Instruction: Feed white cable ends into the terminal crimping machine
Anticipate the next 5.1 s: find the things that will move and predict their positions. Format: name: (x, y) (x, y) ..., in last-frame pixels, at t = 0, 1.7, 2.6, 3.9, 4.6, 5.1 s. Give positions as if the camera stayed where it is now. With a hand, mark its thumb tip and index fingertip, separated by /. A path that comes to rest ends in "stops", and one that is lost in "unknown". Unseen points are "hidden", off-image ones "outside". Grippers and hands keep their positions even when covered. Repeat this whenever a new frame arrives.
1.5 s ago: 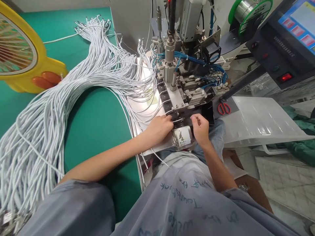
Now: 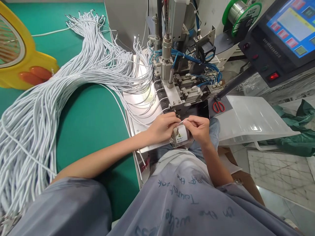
white cable: (135, 121) (135, 122) (143, 129) (144, 122) hidden hidden
white cable: (129, 128) (129, 128) (129, 128) hidden (126, 121) (132, 118)
left hand: (179, 123)/(182, 126) (169, 121)/(175, 119) (174, 124)/(176, 122) (166, 123)/(168, 125) (177, 117)/(178, 121) (177, 115)/(177, 117)
right hand: (183, 121)/(182, 126) (181, 115)/(181, 117) (179, 119)/(182, 122) unknown

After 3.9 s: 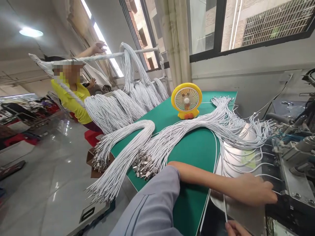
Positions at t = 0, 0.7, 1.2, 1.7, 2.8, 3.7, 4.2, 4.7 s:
white cable: hidden (231, 160) (246, 163) (249, 164) (246, 165) (251, 164) stops
left hand: (269, 195)/(268, 201) (304, 205)/(303, 214) (307, 203)/(304, 207) (302, 203)/(291, 203) (280, 198)/(279, 205) (284, 202)/(285, 206) (266, 194)/(264, 198) (267, 196)/(264, 198)

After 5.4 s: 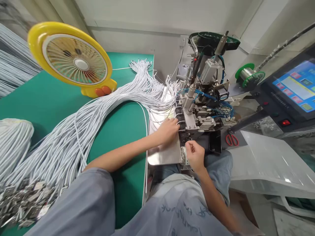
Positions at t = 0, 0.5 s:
left hand: (174, 128)/(176, 126) (168, 107)/(169, 92)

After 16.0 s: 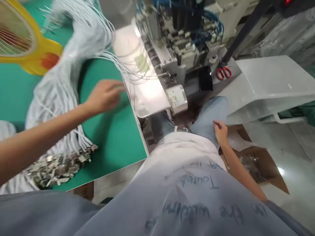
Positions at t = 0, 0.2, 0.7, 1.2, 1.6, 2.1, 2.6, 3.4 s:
white cable: (125, 82) (123, 78) (113, 60) (117, 57) (117, 60) (118, 65) (119, 66) (120, 69)
left hand: (122, 101)/(131, 95) (125, 108)/(138, 109) (149, 101)/(150, 101) (168, 69)/(172, 71) (165, 65)/(170, 70) (165, 68)/(169, 72) (167, 68)/(169, 75) (165, 70)/(166, 76)
right hand: (215, 124)/(211, 121) (210, 126)/(206, 124) (201, 115)/(198, 114) (173, 69)/(169, 69) (172, 66)/(168, 66) (170, 66)/(169, 73) (169, 65)/(167, 69) (169, 66)/(170, 75)

